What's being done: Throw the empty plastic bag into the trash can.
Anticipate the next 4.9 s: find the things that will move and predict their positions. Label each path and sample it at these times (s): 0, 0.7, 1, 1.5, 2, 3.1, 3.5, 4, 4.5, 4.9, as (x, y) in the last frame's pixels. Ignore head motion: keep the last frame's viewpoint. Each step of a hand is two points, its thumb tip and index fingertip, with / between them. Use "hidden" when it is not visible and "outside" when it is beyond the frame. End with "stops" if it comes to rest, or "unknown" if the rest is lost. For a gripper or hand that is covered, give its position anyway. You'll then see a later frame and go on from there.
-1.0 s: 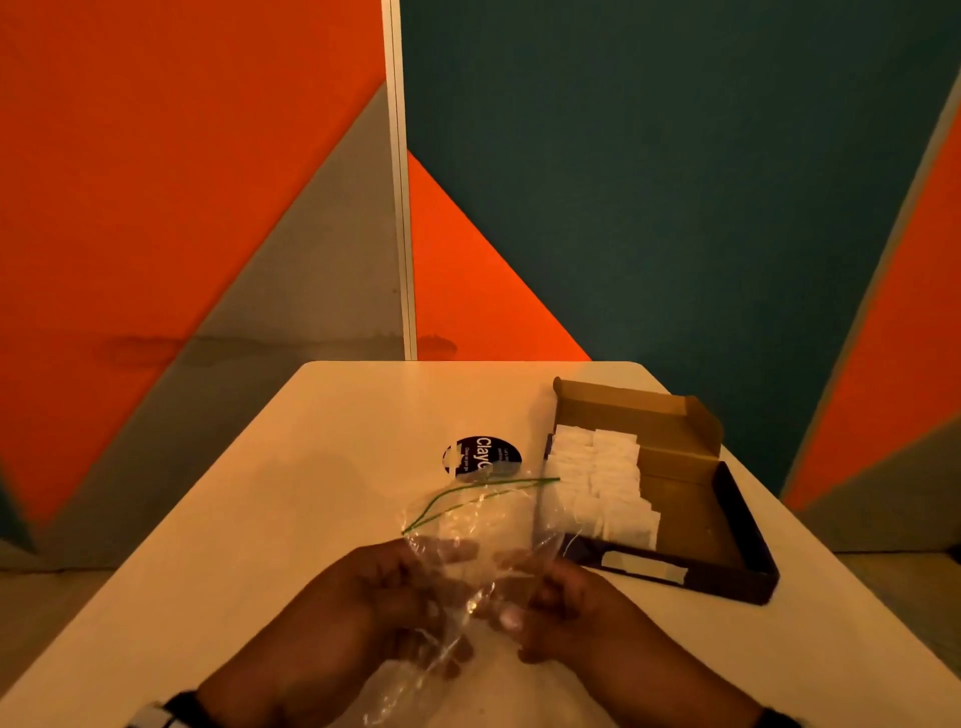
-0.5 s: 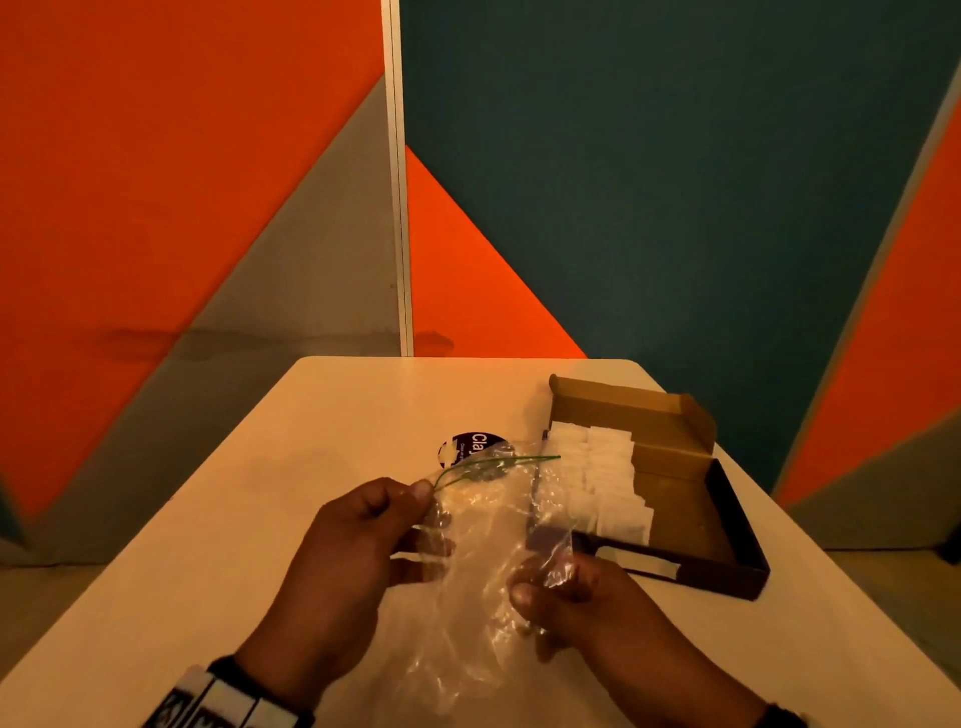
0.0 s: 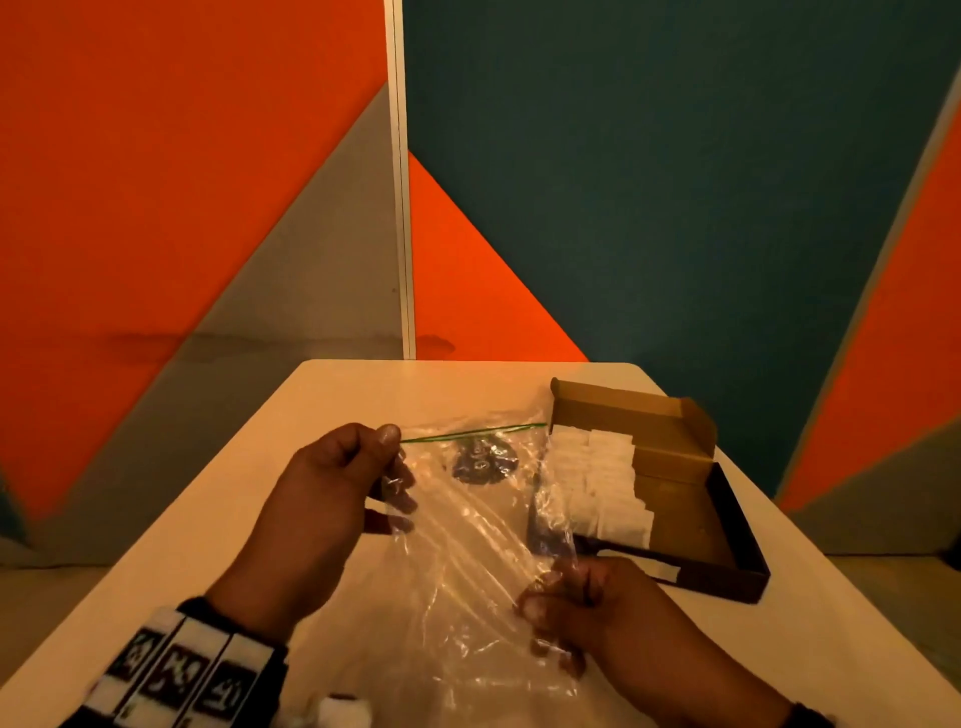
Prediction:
clear zip plastic bag with green seal: (480, 558) (504, 551) (513, 565) (543, 567) (547, 577) (522, 565) (521, 568) (525, 572) (528, 526) (522, 556)
left hand: (394, 431)/(410, 465) (447, 529)/(460, 553) (454, 550)/(466, 546) (465, 620)/(478, 572) (466, 635)/(489, 590) (442, 523)/(463, 511) (463, 535)/(477, 518) (505, 489)/(495, 427) (477, 515)/(495, 501) (452, 529)/(488, 528)
right hand: (521, 595)/(516, 616) (544, 571)/(528, 566) (559, 542)/(538, 549) (596, 511)/(579, 496) (612, 460)/(603, 466) (593, 532)/(571, 536) (612, 526)/(582, 539) (563, 546)/(546, 549) (575, 508)/(560, 501) (592, 526)/(558, 536)

